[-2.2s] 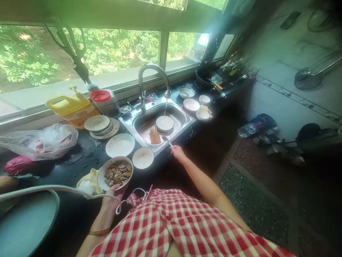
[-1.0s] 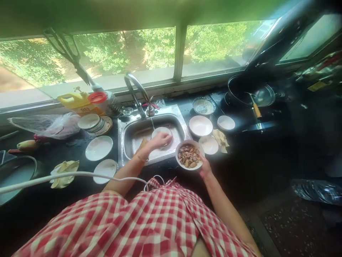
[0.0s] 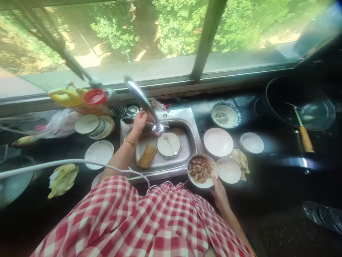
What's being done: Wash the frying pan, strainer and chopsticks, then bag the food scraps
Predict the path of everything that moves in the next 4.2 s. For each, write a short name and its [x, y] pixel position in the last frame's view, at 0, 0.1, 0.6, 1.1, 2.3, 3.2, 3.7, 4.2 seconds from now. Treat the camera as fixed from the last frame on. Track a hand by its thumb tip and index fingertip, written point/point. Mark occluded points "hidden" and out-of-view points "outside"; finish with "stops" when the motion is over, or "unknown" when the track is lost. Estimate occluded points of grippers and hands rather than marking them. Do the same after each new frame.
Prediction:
small clear plastic bag: [152, 111] [145, 123] [156, 164] [159, 180] [160, 168] [160, 166] [164, 164] [163, 165]
left hand: [148, 113]/[147, 114] [139, 123]/[139, 123] [142, 166]/[141, 167] [151, 183]/[148, 184] [162, 170]/[161, 173] [163, 171]/[165, 169] [163, 168]/[165, 168] [153, 159]/[155, 158]
right hand: [212, 175]/[209, 175] [213, 177]/[210, 176] [178, 194]/[175, 183] [165, 174]/[170, 178] [162, 168]/[162, 167] [161, 169]/[161, 171] [164, 167]/[164, 172] [174, 167]/[173, 169]

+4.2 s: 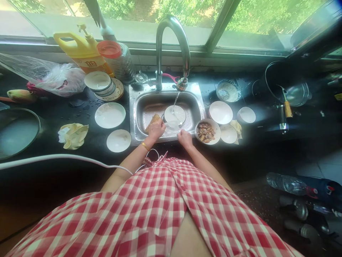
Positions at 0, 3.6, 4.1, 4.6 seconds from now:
white bowl for food scraps: [208, 131] [172, 122] [169, 121] [158, 124]
small clear plastic bag: [170, 131] [166, 127] [161, 127] [149, 125]
brown food scraps: [206, 131] [175, 124] [171, 123] [157, 127]
left hand: [162, 124]/[163, 125] [162, 119]/[165, 120] [156, 123]/[160, 122] [145, 124]/[148, 123]
right hand: [180, 134]/[179, 136] [182, 122]/[182, 120] [175, 119]/[175, 119] [165, 123]/[163, 122]

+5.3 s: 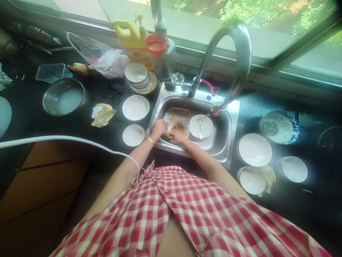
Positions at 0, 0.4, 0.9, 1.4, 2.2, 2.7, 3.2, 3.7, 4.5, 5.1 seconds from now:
brown food scraps: [177, 130] [177, 132] [177, 136] [174, 129] [170, 123] [173, 127] [174, 128] [171, 122] stops
left hand: [163, 122]/[165, 124] [163, 117]/[166, 119] [169, 121]/[171, 121] [168, 125]/[171, 125] [163, 119]/[167, 118] [164, 119]/[167, 118] [169, 124]/[173, 123] [163, 117]/[167, 117] [160, 118]/[164, 118] [162, 119]/[165, 120]
right hand: [171, 142]/[169, 134] [170, 137]/[171, 136] [175, 131]/[176, 128] [170, 122]/[174, 122] [167, 140]/[171, 132] [173, 135]/[174, 132] [170, 123]/[173, 123] [180, 122]/[177, 121] [175, 136]/[174, 134] [171, 142]/[174, 143]

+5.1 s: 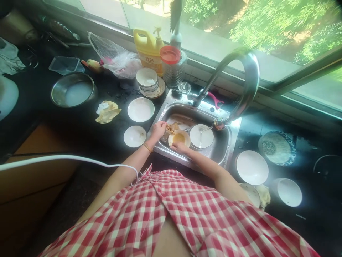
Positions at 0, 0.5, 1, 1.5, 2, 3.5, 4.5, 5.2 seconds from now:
small clear plastic bag: [171, 130] [174, 131] [174, 130] [174, 132] [172, 133] [164, 140] [166, 141] [166, 142]
brown food scraps: [172, 129] [172, 130] [173, 131] [174, 132] [172, 134] [163, 140] [166, 142] [166, 143]
yellow-brown dishcloth: hidden hidden hidden hidden hidden [172, 122] [208, 135] [208, 135]
left hand: [165, 124]/[167, 125] [169, 127]/[172, 128] [170, 127]/[173, 127] [170, 127]/[173, 128] [166, 130]/[168, 130] [157, 138]/[155, 137] [161, 138]/[159, 137] [161, 139]/[160, 139]

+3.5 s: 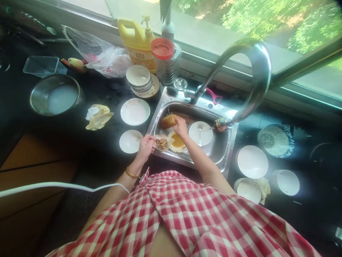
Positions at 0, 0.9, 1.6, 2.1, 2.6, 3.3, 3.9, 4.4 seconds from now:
yellow-brown dishcloth: [169, 121] [206, 132] stops
right hand: [174, 126]/[172, 123] [181, 115]/[176, 114] [179, 107]/[180, 102] [179, 121]/[182, 120] [160, 125]/[160, 122] [177, 141]/[173, 140] unknown

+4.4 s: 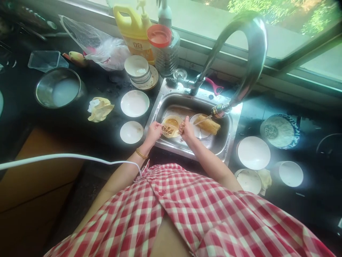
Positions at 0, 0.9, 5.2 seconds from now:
right hand: [186, 115]/[183, 125] [192, 143]/[191, 140] unknown

